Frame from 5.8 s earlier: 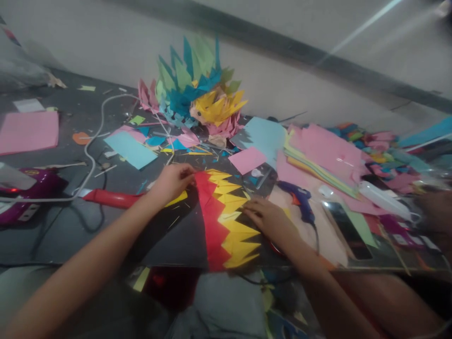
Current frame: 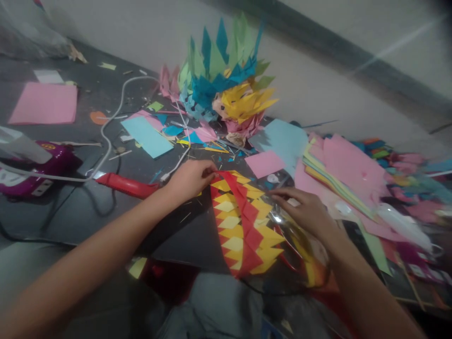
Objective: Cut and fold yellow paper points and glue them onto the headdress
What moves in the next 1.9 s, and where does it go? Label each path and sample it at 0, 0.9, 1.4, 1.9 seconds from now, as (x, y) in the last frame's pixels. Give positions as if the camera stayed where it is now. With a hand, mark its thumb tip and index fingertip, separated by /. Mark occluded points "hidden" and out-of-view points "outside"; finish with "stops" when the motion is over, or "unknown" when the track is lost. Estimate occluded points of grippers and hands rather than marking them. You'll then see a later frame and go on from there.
right hand: (276, 196)/(271, 195) (269, 202)/(261, 190) (272, 196)/(270, 188) (266, 192)/(268, 194)

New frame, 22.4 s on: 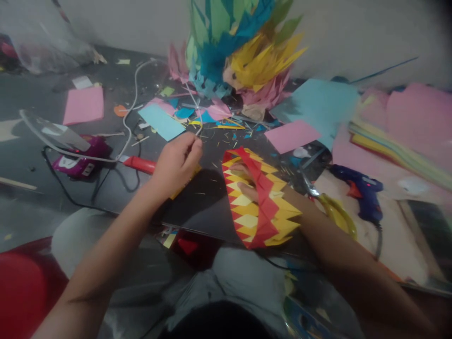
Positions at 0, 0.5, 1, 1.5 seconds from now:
red and yellow paper headdress: hidden (270, 210) (230, 171) (201, 142)
left hand: (199, 143)/(198, 156) (260, 173)/(278, 172) unknown

